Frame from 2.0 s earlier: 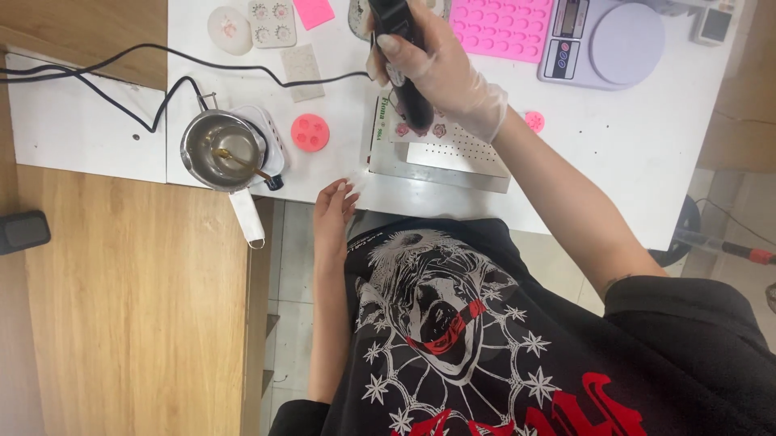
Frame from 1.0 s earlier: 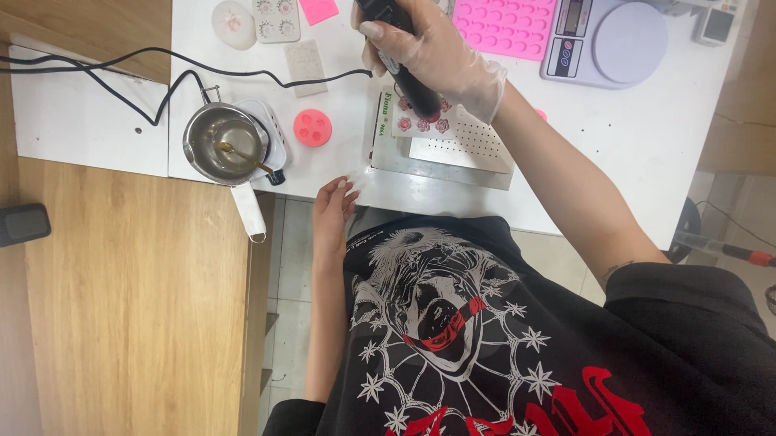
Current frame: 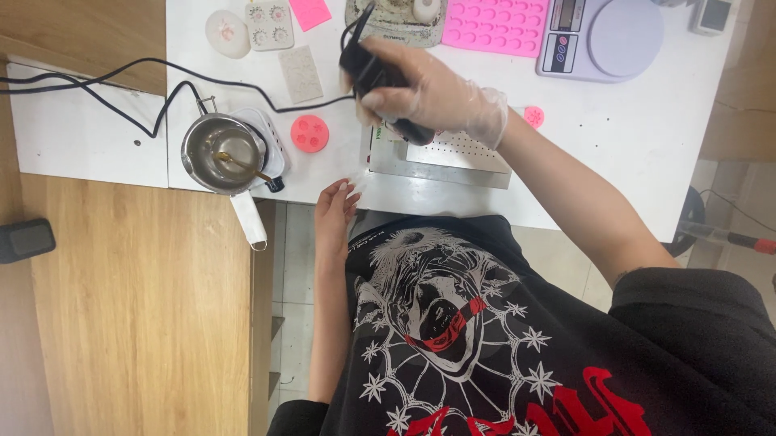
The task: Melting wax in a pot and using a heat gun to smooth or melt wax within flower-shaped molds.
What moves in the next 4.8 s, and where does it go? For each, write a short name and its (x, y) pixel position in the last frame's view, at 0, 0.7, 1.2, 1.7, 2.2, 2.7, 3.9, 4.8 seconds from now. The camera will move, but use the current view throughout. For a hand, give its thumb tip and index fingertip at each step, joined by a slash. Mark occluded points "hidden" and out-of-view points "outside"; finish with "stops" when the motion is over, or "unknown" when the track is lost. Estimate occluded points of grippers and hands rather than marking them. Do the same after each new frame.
black heat gun with red nozzle: (388, 94) (423, 69) (485, 58) (480, 58) (479, 59) (484, 67) outside (301, 42)
left hand: (343, 188)/(346, 182) (341, 188)/(344, 182) (343, 188)/(346, 182) (343, 190)/(346, 182) (344, 188)/(347, 182) (347, 189)/(349, 182) (297, 216)/(302, 207) (194, 226)/(207, 221)
right hand: (362, 99)/(357, 83) (409, 79)/(394, 57) outside/(491, 11) outside/(487, 15) outside/(486, 27) (534, 29)/(493, 40) outside (234, 46)/(252, 45)

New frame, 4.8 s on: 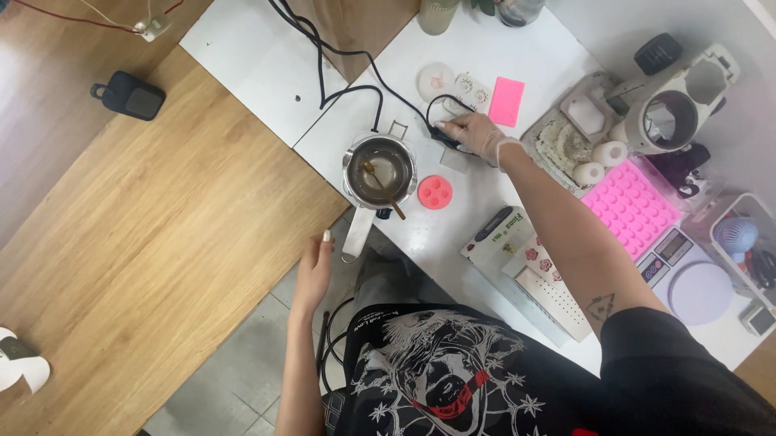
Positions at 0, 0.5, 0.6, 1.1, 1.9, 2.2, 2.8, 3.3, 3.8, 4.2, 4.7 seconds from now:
black heat gun with red nozzle: (467, 137) (474, 149) (481, 160) stops
steel melting pot with white handle: (378, 171) (373, 171) (375, 171) (415, 189) (531, 256) stops
gold stirring spoon: (384, 191) (384, 191) (384, 191) (424, 202) (589, 273) (590, 276) (579, 273) stops
left hand: (324, 236)/(327, 233) (365, 222)/(378, 231) (365, 225)/(380, 233) (408, 246)/(413, 258) (518, 320)/(513, 331) (528, 324)/(522, 332) (524, 321)/(518, 328) stops
right hand: (439, 126)/(445, 128) (448, 136)/(454, 136) (435, 166)/(440, 165) (447, 226)/(445, 222) (658, 309)/(640, 298) (658, 311)/(642, 300) (638, 302)/(625, 292) (635, 300)/(621, 289) stops

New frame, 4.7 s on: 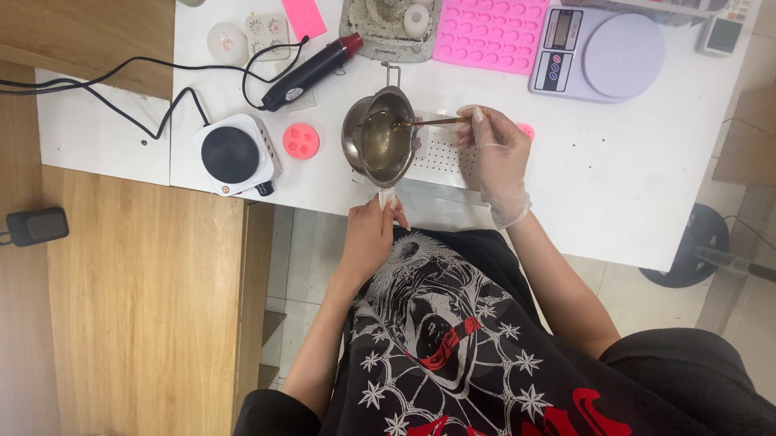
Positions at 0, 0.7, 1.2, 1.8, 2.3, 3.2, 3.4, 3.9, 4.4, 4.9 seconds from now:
steel melting pot with white handle: (378, 136) (377, 135) (374, 136) (373, 136) (373, 133) (372, 133) (368, 131) (361, 131) (331, 140) (252, 164)
gold stirring spoon: (439, 121) (439, 120) (435, 119) (429, 117) (428, 116) (429, 116) (428, 115) (424, 112) (382, 121) (309, 167)
left hand: (390, 205)/(398, 209) (389, 204)/(398, 207) (388, 201)/(396, 208) (386, 201)/(393, 209) (386, 201)/(392, 206) (387, 200)/(392, 205) (384, 198)/(391, 204) (377, 198)/(389, 202) (355, 205)/(370, 211) (286, 215)/(302, 218)
right hand: (475, 114)/(463, 112) (476, 112)/(464, 110) (476, 110)/(463, 108) (472, 109)/(459, 106) (472, 108)/(459, 106) (471, 107)/(457, 104) (469, 105)/(456, 102) (463, 102)/(449, 101) (405, 116)/(392, 112) (304, 165)/(296, 162)

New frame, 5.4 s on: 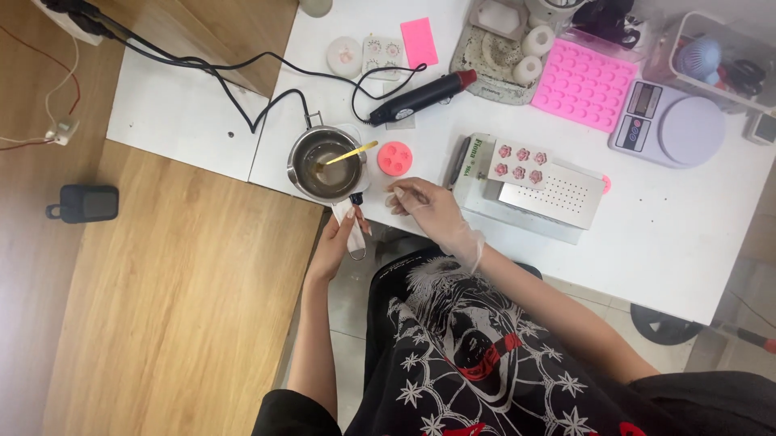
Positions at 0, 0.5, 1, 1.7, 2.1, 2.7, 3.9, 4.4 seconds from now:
steel melting pot with white handle: (327, 165) (328, 164) (331, 167) (368, 156) stops
white mold with six pink flowers: (520, 165) (520, 165) (520, 165) (520, 165) (520, 165) (540, 163) (548, 163) (555, 169)
left hand: (353, 213)/(364, 217) (350, 212)/(361, 217) (353, 218)/(359, 217) (326, 227)/(315, 224) (462, 202)/(456, 188) (504, 179)/(503, 154) (513, 181)/(516, 157) (519, 184)/(522, 164)
right hand: (400, 194)/(391, 190) (417, 223)/(407, 221) (425, 223)/(416, 221) (480, 232)/(470, 225) (552, 234)/(540, 220) (567, 195)/(595, 133) (569, 194)/(592, 133) (571, 200)/(595, 141)

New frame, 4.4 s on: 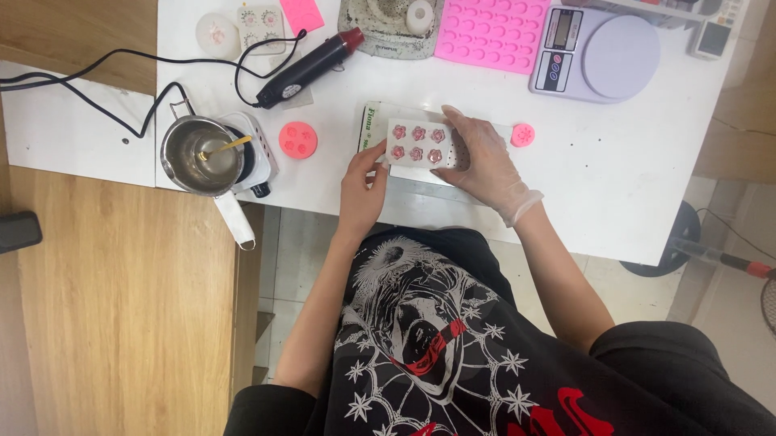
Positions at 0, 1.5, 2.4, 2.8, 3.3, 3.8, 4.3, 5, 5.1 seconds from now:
black heat gun with red nozzle: (309, 69) (329, 51) (426, 16) outside (430, 52) (434, 68) (445, 66) (450, 63) (453, 65)
white mold with six pink flowers: (417, 143) hidden (434, 153) stops
left hand: (384, 165)/(385, 142) (302, 251)/(304, 240) (365, 187)/(371, 175) (366, 204)/(373, 193) (366, 211)/(371, 199) stops
right hand: (436, 176)/(446, 108) (290, 76)/(275, 63) outside outside outside/(398, 12) (454, 30)/(412, 24) (477, 35)/(433, 18) (494, 28)/(446, 8) (498, 29)/(450, 7)

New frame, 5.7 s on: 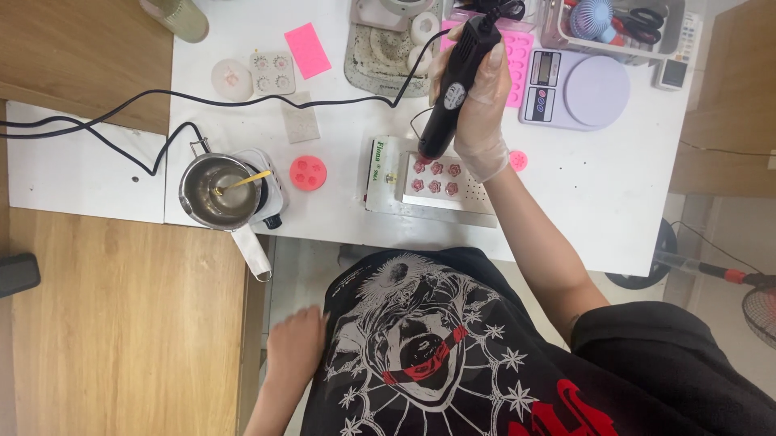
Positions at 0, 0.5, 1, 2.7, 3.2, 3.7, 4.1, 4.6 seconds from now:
black heat gun with red nozzle: (456, 90) (466, 107) (463, 112) (459, 90) (442, 89) (494, 127) (518, 133) (499, 148)
left hand: (327, 322)/(319, 326) (364, 387)/(381, 373) (337, 348)/(337, 331) unknown
right hand: (505, 55)/(455, 39) (515, 84)/(477, 57) (508, 102)/(478, 64) (503, 77)/(474, 47) (483, 73)/(452, 50) (543, 120)/(502, 85) (566, 142)/(539, 94) (547, 158)/(526, 107)

